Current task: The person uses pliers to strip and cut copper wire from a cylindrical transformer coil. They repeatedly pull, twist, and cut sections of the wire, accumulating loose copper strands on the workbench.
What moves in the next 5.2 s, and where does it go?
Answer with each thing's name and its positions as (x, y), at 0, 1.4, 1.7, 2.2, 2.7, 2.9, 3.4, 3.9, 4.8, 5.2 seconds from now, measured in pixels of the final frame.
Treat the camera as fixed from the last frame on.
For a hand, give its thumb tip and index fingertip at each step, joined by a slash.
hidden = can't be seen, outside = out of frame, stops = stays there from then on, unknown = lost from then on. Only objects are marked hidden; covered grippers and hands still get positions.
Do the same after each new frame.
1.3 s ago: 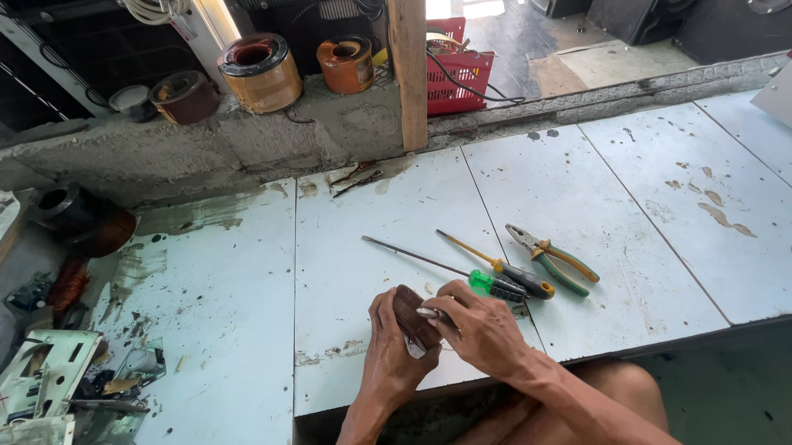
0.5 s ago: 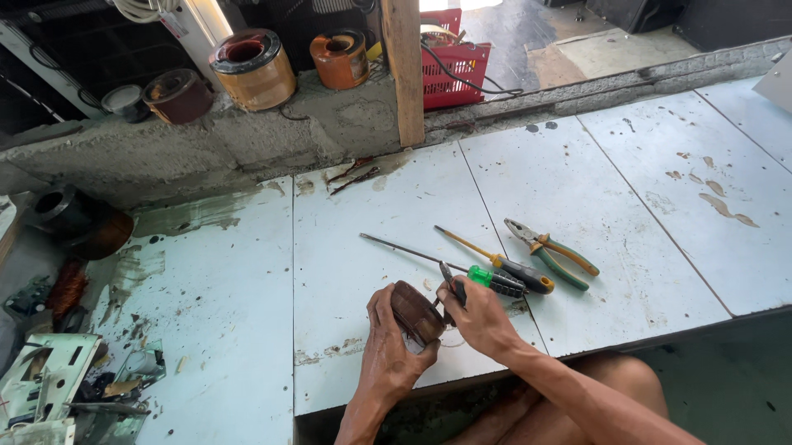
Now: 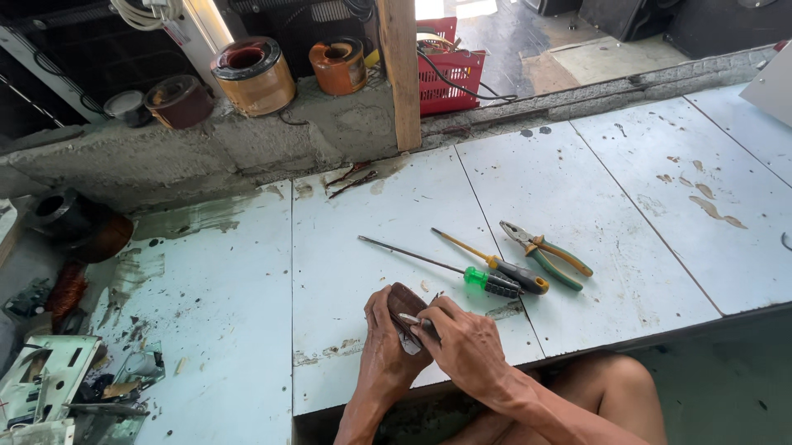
small black-handled cutting pliers: (418, 323) (442, 341) (441, 342) (441, 337) (438, 329) (438, 328) (443, 336) (440, 334) (425, 342) (455, 291)
right hand: (414, 327)/(423, 322) (439, 332)/(449, 351) (437, 334)/(444, 354) (437, 336)/(443, 352) (437, 335)/(456, 337) (435, 334)/(454, 341) (434, 341)/(457, 353) (427, 339)/(446, 347) (438, 309)/(434, 315) (442, 292)/(448, 307)

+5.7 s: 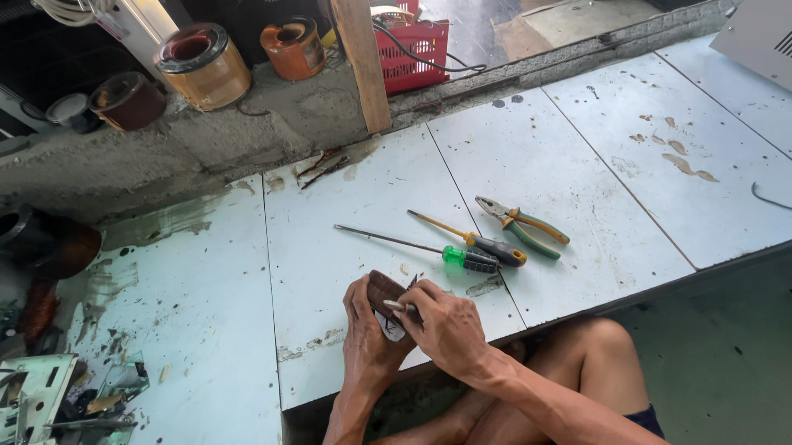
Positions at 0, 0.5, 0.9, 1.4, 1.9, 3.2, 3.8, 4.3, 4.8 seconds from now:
small black-handled cutting pliers: (403, 309) (416, 298) (417, 313) (442, 299) (458, 308) stops
green and yellow combination pliers: (520, 224) (520, 224) (520, 224) (520, 224) (516, 220) (434, 326) (429, 329) (420, 337) (432, 328)
left hand: (417, 324)/(367, 279) (414, 330)/(364, 279) (420, 327)/(372, 276) (411, 326)/(355, 266) (412, 317)/(339, 296) (373, 294)/(353, 277) (372, 293)/(354, 280) (358, 297)/(356, 287) (368, 294)/(359, 280)
right hand: (397, 311)/(404, 307) (407, 297)/(409, 288) (421, 324)/(436, 333) (444, 310)/(453, 292) (514, 230)/(525, 207) (428, 342)/(438, 355) (420, 343)/(416, 320) (413, 340)/(408, 351) (429, 334)/(423, 341)

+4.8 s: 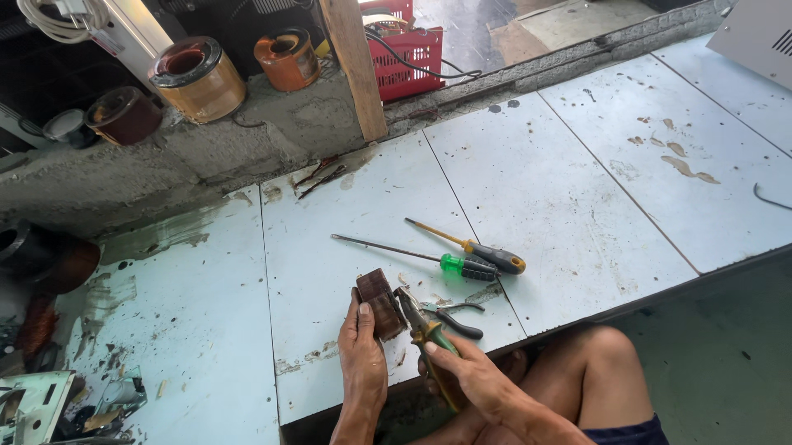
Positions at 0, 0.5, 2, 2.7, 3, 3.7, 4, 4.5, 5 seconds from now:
green and yellow combination pliers: (429, 337) (492, 273) (541, 242) stops
bundle of copper wire strands: hidden hidden (365, 324) (305, 329) (344, 312) (372, 306) (367, 311) (385, 323) (388, 319)
left hand: (365, 303)/(356, 289) (355, 309)/(351, 294) (354, 327)/(350, 284) (267, 354)/(291, 324) (316, 317)/(337, 308) (345, 319)/(357, 336) (362, 320)/(382, 311) (350, 335)/(363, 347) (368, 330)/(378, 329)
right hand: (427, 343)/(421, 351) (485, 293)/(490, 255) (393, 324)/(389, 276) (391, 331)/(389, 280) (372, 319)/(356, 283) (384, 315)/(371, 264) (385, 302)/(367, 300) (389, 322)/(407, 344) (396, 316)/(415, 342)

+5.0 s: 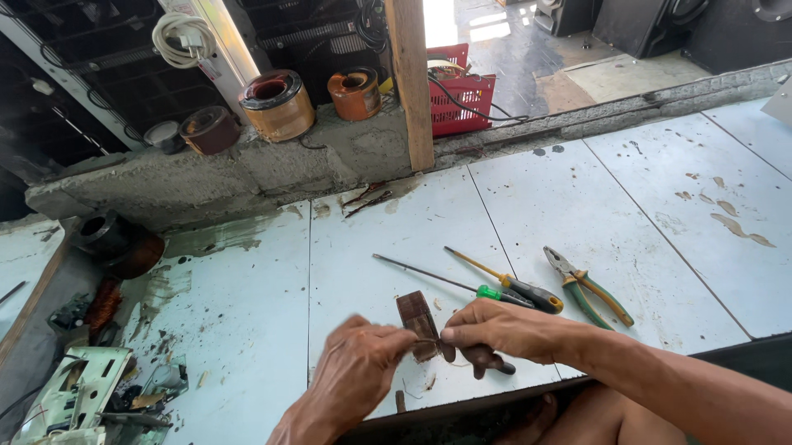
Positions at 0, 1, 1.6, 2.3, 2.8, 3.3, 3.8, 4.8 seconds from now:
brown cylindrical transformer coil: (418, 325) (418, 325) (418, 325) (418, 325) (422, 327) (423, 346) stops
small black-handled cutting pliers: (497, 363) (497, 363) (497, 363) (497, 363) (487, 335) (481, 407) (417, 403) (409, 391)
bundle of copper wire strands: (428, 340) (402, 311) (398, 268) (372, 210) stops
left hand: (408, 347)/(417, 348) (384, 310)/(397, 334) (364, 285)/(375, 286) (352, 220)/(325, 217) (402, 298)/(373, 306) (411, 328)/(384, 313) (408, 327)/(393, 307) (415, 332)/(406, 313)
right hand: (438, 337)/(454, 364) (437, 288)/(423, 293) (470, 283)/(463, 254) (548, 339)/(540, 307) (491, 349)/(480, 326) (472, 348)/(461, 358) (446, 383)/(431, 389) (448, 367)/(449, 387)

